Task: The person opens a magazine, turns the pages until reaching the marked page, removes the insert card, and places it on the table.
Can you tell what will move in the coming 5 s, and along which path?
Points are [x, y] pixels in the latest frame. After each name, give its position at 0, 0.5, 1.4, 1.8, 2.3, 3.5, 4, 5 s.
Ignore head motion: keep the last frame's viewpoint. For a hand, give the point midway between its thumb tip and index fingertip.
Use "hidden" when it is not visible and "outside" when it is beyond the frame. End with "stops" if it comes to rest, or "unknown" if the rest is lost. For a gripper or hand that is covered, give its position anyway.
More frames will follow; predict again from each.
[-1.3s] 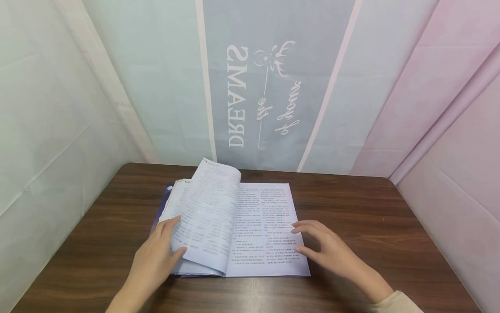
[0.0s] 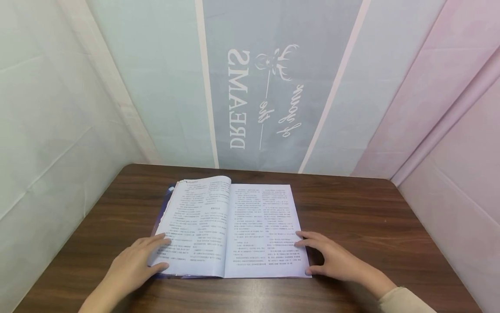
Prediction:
left hand: [170, 258] [171, 259] [200, 252] [227, 246] [254, 243] [205, 225] [179, 229] [162, 250]
right hand: [305, 262] [301, 257] [293, 237] [282, 232] [266, 227] [283, 239] [296, 250] [302, 261]

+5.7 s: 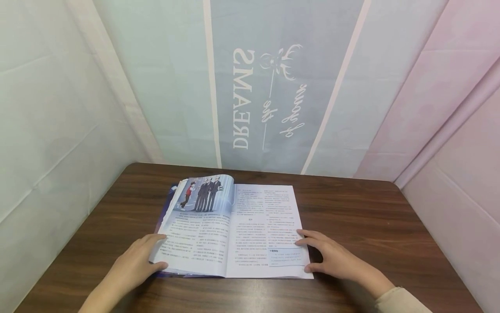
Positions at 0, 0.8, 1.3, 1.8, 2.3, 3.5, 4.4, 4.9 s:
left hand: [167, 255] [172, 249] [199, 246] [239, 242] [257, 234] [220, 223] [178, 233] [165, 247]
right hand: [304, 260] [301, 250] [297, 238] [281, 227] [268, 223] [280, 224] [301, 244] [305, 255]

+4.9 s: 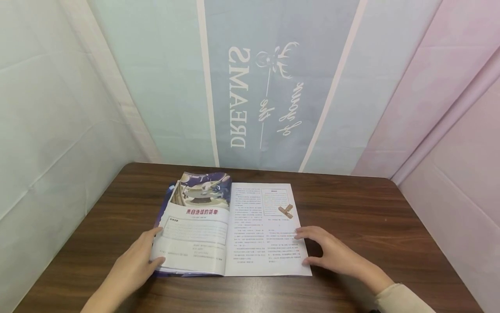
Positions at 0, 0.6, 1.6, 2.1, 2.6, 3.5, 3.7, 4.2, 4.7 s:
left hand: [163, 247] [164, 255] [177, 246] [212, 241] [242, 235] [245, 228] [240, 225] [218, 220] [195, 222]
right hand: [303, 254] [302, 256] [298, 242] [290, 228] [271, 217] [252, 214] [253, 211] [264, 217] [276, 230]

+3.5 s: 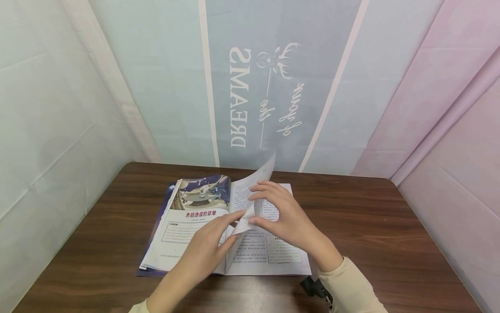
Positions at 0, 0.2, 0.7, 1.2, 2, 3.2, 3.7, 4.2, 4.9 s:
left hand: [245, 227] [241, 225] [219, 220] [196, 221] [174, 235] [165, 255] [167, 257] [180, 242] [226, 237]
right hand: [253, 213] [254, 211] [264, 216] [277, 229] [298, 246] [301, 256] [300, 251] [299, 243] [288, 225]

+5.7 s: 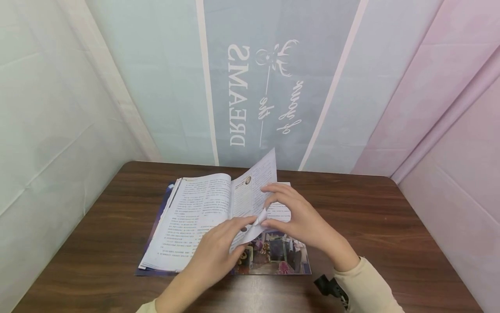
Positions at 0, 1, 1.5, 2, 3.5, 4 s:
left hand: [255, 235] [226, 219] [199, 222] [181, 229] [166, 252] [166, 253]
right hand: [269, 221] [271, 218] [285, 231] [296, 245] [303, 257] [302, 252]

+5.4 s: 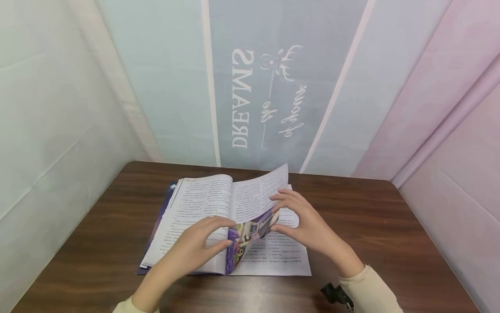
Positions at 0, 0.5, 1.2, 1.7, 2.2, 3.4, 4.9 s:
left hand: [237, 237] [255, 233] [240, 225] [209, 222] [189, 227] [171, 252] [169, 253]
right hand: [276, 224] [261, 223] [259, 219] [273, 228] [288, 238] [304, 255] [302, 250]

